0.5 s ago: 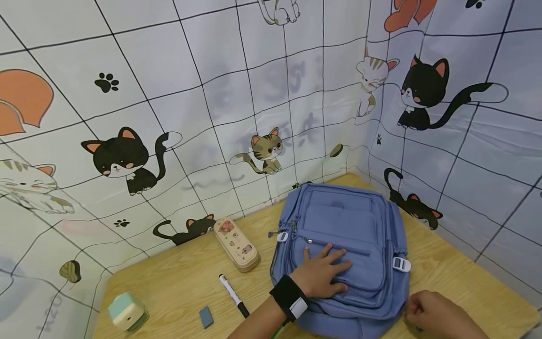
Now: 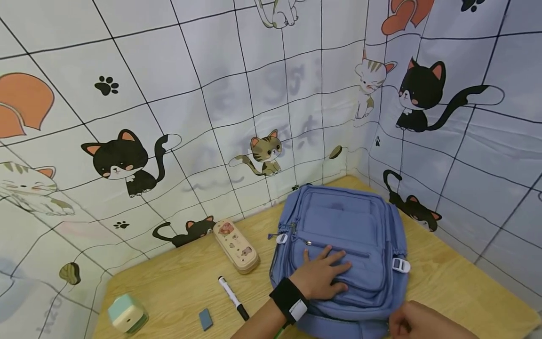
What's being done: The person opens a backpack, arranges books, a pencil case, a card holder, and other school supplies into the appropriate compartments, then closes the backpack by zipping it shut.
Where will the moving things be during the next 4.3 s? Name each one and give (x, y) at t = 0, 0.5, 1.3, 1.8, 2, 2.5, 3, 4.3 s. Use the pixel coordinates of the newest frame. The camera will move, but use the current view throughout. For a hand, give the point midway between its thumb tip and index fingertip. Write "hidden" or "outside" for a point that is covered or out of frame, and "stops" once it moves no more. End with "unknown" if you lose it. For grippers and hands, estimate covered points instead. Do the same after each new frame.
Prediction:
left hand: (354, 276) (374, 311) (363, 322) (321, 320) (317, 319) (282, 297) (268, 262) (279, 234)

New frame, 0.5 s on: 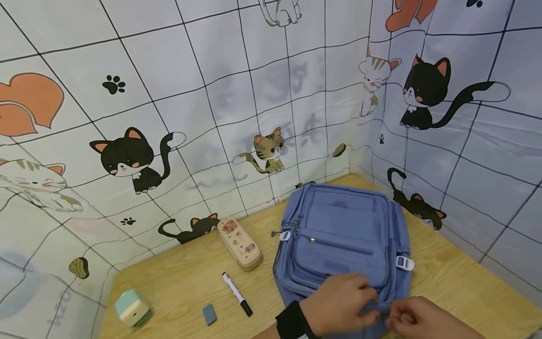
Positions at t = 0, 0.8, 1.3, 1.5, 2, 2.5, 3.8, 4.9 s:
left hand: (377, 308) (365, 319) (323, 316) (320, 315) (285, 293) (271, 259) (282, 232) (296, 232)
right hand: (396, 325) (391, 314) (374, 308) (341, 309) (340, 309) (342, 314) (349, 322) (309, 230)

